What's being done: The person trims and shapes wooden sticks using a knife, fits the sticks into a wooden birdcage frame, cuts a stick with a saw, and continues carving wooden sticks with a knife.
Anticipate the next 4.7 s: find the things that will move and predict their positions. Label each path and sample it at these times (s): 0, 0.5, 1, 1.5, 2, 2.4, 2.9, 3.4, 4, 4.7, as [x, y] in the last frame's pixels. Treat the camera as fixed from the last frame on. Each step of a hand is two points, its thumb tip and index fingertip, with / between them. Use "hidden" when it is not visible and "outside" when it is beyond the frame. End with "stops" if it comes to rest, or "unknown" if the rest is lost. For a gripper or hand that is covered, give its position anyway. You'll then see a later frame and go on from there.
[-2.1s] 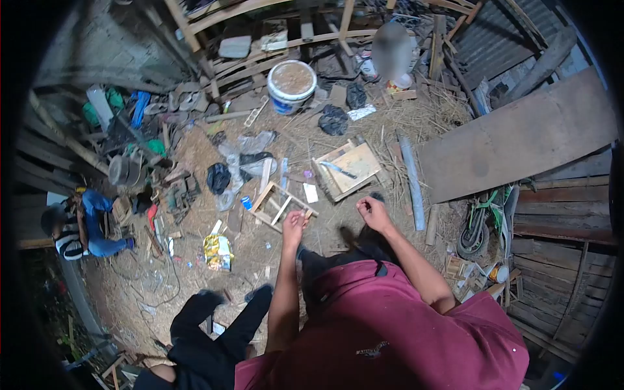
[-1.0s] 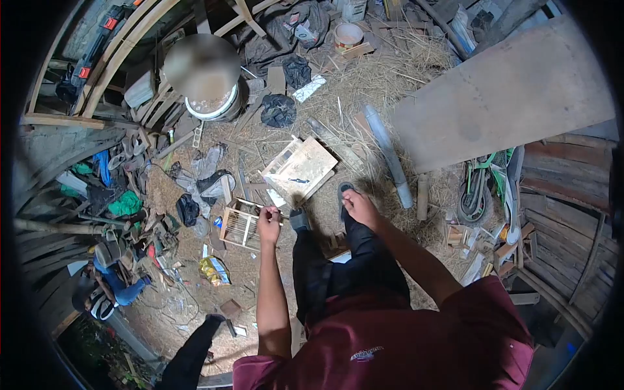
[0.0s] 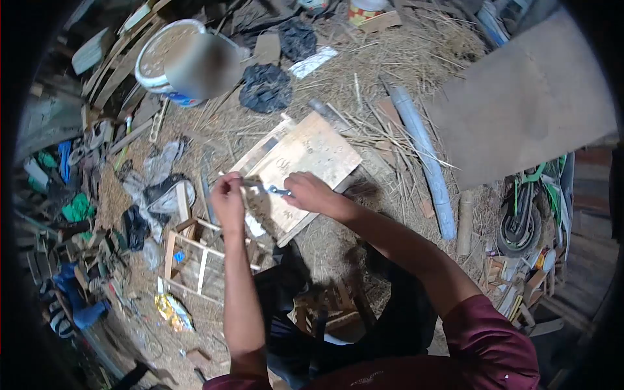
black-handled knife: [273, 189] [412, 152] [430, 136] [433, 144] [448, 149] [483, 230] outside [225, 379] [255, 355] [327, 329]
thin wooden stick: hidden hidden hidden hidden hidden [394, 144] [225, 212] [210, 211] [281, 200] [315, 226]
left hand: [235, 176]/[238, 176] [293, 156]/[294, 153] [381, 162]/[382, 159] [385, 171]/[384, 162] [396, 177]/[392, 171] [374, 175]/[377, 169] [219, 211]/[236, 199] [221, 230]/[237, 230] [281, 236]/[269, 211] [323, 244]/[313, 217]
right hand: [285, 197]/[289, 189] [366, 142]/[365, 144] [404, 144]/[406, 148] [410, 156]/[412, 153] [418, 153]/[418, 159] [420, 182]/[411, 185] [293, 276]/[280, 264] [287, 287]/[304, 276] [297, 238]/[306, 232] [331, 203]/[339, 212]

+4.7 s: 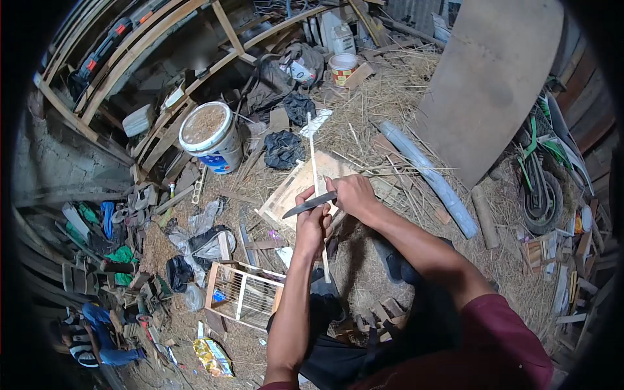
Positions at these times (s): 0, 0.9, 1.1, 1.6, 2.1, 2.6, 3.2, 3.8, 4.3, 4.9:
black-handled knife: [311, 204] [302, 206] [316, 172] [356, 152] [299, 193] [294, 198] [302, 193] [375, 134] [355, 127] [349, 145]
thin wooden stick: [317, 192] [308, 203] [322, 207] [306, 208] [304, 208] [309, 205] [305, 202] [331, 222] [325, 199] [255, 215]
left hand: [324, 203]/[316, 189] [309, 211]/[304, 195] [325, 214]/[320, 198] [308, 214]/[304, 198] [308, 214]/[307, 204] [308, 209]/[310, 198] [307, 214]/[306, 204] [326, 241]/[324, 231] [322, 216]/[331, 209] [253, 204]/[264, 198]
right hand: [328, 181]/[338, 193] [325, 197]/[325, 196] [332, 170]/[335, 174] [357, 156]/[361, 154] [320, 171]/[329, 177] [323, 195]/[322, 192] [331, 194]/[325, 190] [374, 154]/[376, 153] [338, 136]/[333, 149] [332, 156]/[332, 163]

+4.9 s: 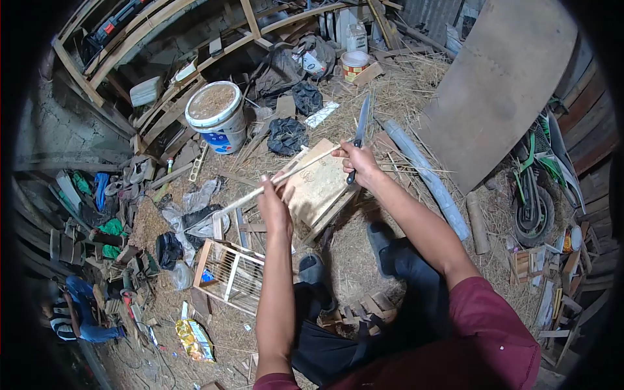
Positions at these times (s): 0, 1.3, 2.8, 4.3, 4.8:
black-handled knife: [360, 132] [304, 196] [306, 200] [337, 110] [329, 138]
thin wooden stick: [261, 189] [271, 196] [272, 197] [303, 167] [287, 166]
left hand: [262, 176]/[272, 174] [273, 189]/[283, 192] [270, 189]/[279, 194] [294, 169]/[295, 162] [282, 167]/[282, 163]
right hand: [342, 140]/[341, 147] [315, 210]/[319, 208] [320, 217]/[322, 212] [333, 136]/[327, 145] [321, 162]/[320, 165]

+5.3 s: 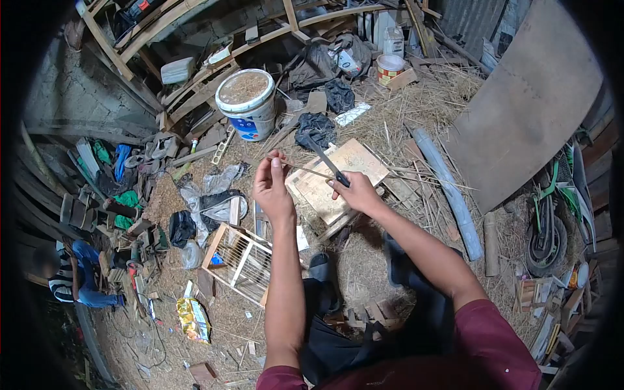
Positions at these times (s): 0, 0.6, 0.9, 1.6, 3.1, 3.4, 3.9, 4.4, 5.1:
black-handled knife: [327, 162] [303, 158] [305, 166] [309, 177] [344, 194] [306, 190] [306, 194] [319, 193] [332, 190]
thin wooden stick: [294, 167] [300, 165] [302, 171] [297, 178] [296, 185] [289, 189] [281, 195] [288, 193] [291, 187]
left hand: [275, 160]/[275, 152] [296, 163]/[296, 156] [294, 166]/[294, 159] [284, 171]/[286, 167] [250, 175]/[273, 177] [235, 184]/[263, 194] [238, 192]/[266, 203] [246, 188]/[272, 199] [247, 181]/[273, 194]
right hand: [330, 183]/[335, 189] [321, 187]/[327, 184] [324, 192]/[329, 187] [332, 200]/[335, 197] [351, 207]/[354, 204] [318, 208]/[321, 207] [322, 216]/[321, 208] [334, 213]/[334, 207] [348, 212]/[348, 206]

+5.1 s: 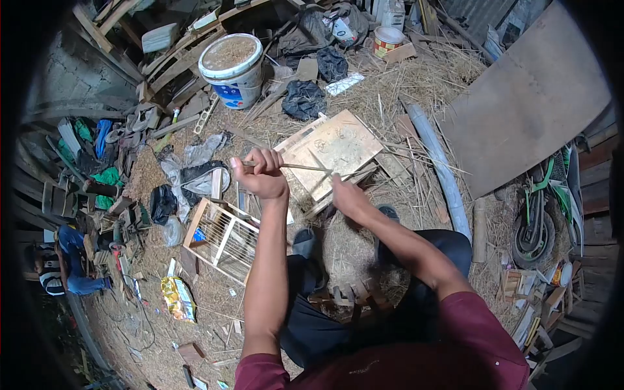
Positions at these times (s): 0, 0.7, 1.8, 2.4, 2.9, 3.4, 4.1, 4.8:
black-handled knife: [323, 165] [316, 167] [300, 173] [319, 174] [321, 168] [321, 169] [336, 173] [325, 121]
thin wooden stick: [278, 165] [289, 169] [277, 164] [285, 170] [290, 165] [281, 165] [280, 164] [318, 157]
left hand: [228, 158]/[258, 172] [238, 163]/[266, 179] [225, 161]/[254, 167] [236, 164]/[264, 171] [243, 166]/[273, 174] [222, 166]/[254, 173] [220, 162]/[253, 160] [313, 158]/[319, 158]
right hand: [339, 190]/[339, 183] [336, 189]/[336, 182] [316, 193]/[317, 187] [332, 192]/[333, 186] [339, 193]/[341, 188] [334, 192]/[336, 189] [344, 191]/[348, 186] [340, 167]/[337, 153]

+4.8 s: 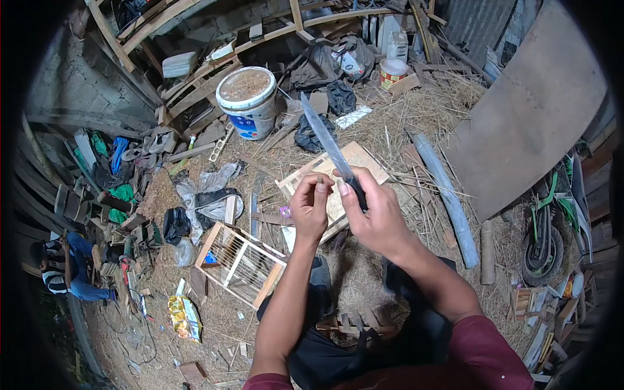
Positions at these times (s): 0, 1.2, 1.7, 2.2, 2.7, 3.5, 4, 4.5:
black-handled knife: [331, 148] [320, 164] [322, 159] [321, 158] [322, 157] [320, 155] [328, 154] [332, 154]
thin wooden stick: [327, 181] [329, 190] [331, 189] [331, 189] [332, 188] [335, 189] [343, 191] [344, 187]
left hand: [322, 181]/[328, 182] [324, 180]/[332, 187] [326, 181]/[333, 189] [326, 181]/[334, 189] [328, 179]/[334, 188] [328, 178]/[340, 188] [337, 179]/[346, 192] [339, 178]/[347, 191]
right hand: [345, 187]/[342, 176] [340, 199]/[335, 168] [344, 201]/[337, 171] [343, 199]/[338, 171] [343, 198]/[338, 169] [343, 198]/[340, 169] [352, 202]/[348, 174] [355, 195]/[349, 171]

